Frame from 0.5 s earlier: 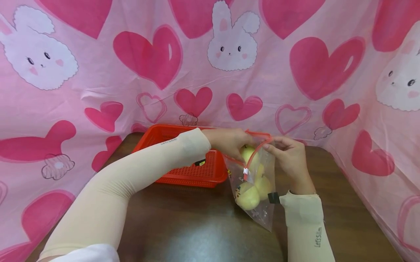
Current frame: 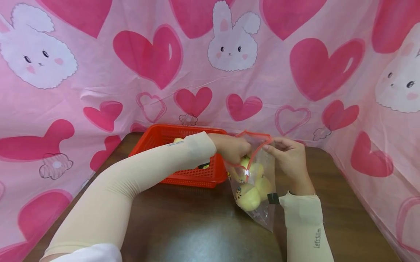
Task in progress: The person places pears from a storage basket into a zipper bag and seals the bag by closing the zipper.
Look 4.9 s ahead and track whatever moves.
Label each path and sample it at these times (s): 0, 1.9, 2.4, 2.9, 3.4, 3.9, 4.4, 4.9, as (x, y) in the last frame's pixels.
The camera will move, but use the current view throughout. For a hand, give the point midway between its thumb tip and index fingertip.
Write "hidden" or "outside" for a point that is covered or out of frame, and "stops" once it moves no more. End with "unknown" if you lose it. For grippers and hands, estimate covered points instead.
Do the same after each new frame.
yellow pear: (245, 166) hidden hidden (241, 177) stops

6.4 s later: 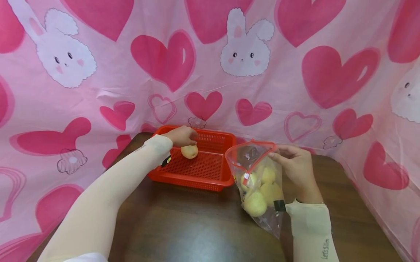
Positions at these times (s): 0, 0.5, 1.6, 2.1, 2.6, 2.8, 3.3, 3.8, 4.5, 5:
yellow pear: (190, 151) (190, 151) (191, 148) (192, 148) (196, 149) (197, 150) (198, 147) (201, 143) (209, 140) (211, 136)
left hand: (197, 142) (193, 139) (194, 148) (195, 148) (197, 149) (198, 149) (200, 145) (209, 143) (223, 142) (226, 137)

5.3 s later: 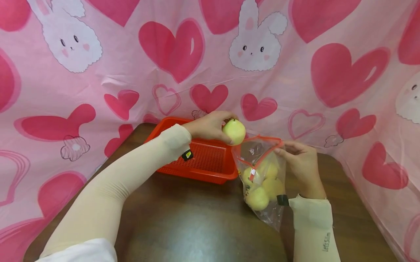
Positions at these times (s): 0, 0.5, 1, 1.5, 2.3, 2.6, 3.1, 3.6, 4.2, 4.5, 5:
yellow pear: (234, 132) (245, 136) (252, 140) (258, 143) (260, 153) (261, 155) (262, 161) (263, 166) (263, 169) (261, 171) (257, 176)
left hand: (237, 133) (244, 136) (250, 140) (256, 143) (259, 157) (261, 160) (262, 165) (261, 169) (261, 172) (259, 173) (256, 178)

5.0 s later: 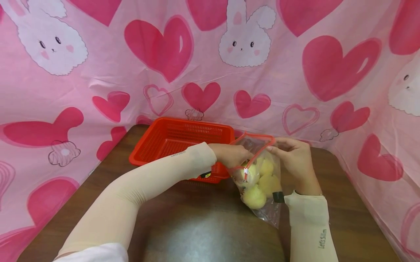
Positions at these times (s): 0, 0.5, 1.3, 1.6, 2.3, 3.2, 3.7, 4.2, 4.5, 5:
clear zipper bag with cartoon print: (257, 180) (257, 180) (256, 178) (256, 177) (256, 179) (259, 179) (261, 178) (266, 176) (264, 172) (260, 171)
left hand: (250, 176) (251, 166) (236, 136) (242, 135) (249, 141) (250, 143) (253, 142) (257, 135) (257, 129) (253, 129)
right hand: (271, 145) (271, 145) (270, 145) (271, 145) (272, 147) (287, 154) (301, 160) (302, 164) (295, 172) (277, 172)

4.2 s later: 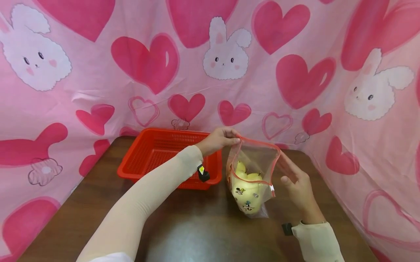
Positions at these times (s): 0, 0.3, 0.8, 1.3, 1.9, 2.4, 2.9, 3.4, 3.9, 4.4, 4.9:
clear zipper bag with cartoon print: (251, 177) (249, 174) (245, 173) (249, 169) (259, 170) (258, 180) (240, 192) (226, 189) (222, 185) (224, 192) (219, 197)
left hand: (241, 140) (240, 136) (238, 135) (232, 133) (230, 139) (224, 148) (197, 158) (182, 158) (186, 156) (190, 166) (176, 160)
right hand: (281, 164) (275, 172) (261, 173) (278, 165) (299, 154) (304, 164) (286, 181) (266, 172) (259, 164) (260, 167) (264, 179)

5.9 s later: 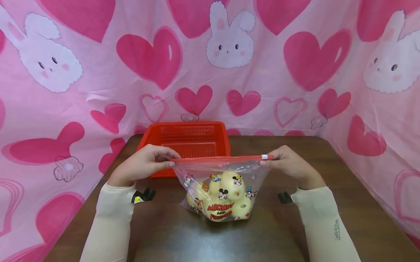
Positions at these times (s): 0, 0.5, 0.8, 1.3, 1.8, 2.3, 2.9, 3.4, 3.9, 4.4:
left hand: (176, 165) (193, 167) (214, 166) (254, 168) (264, 166) (264, 167) (262, 164) (265, 164) (261, 163) (255, 161)

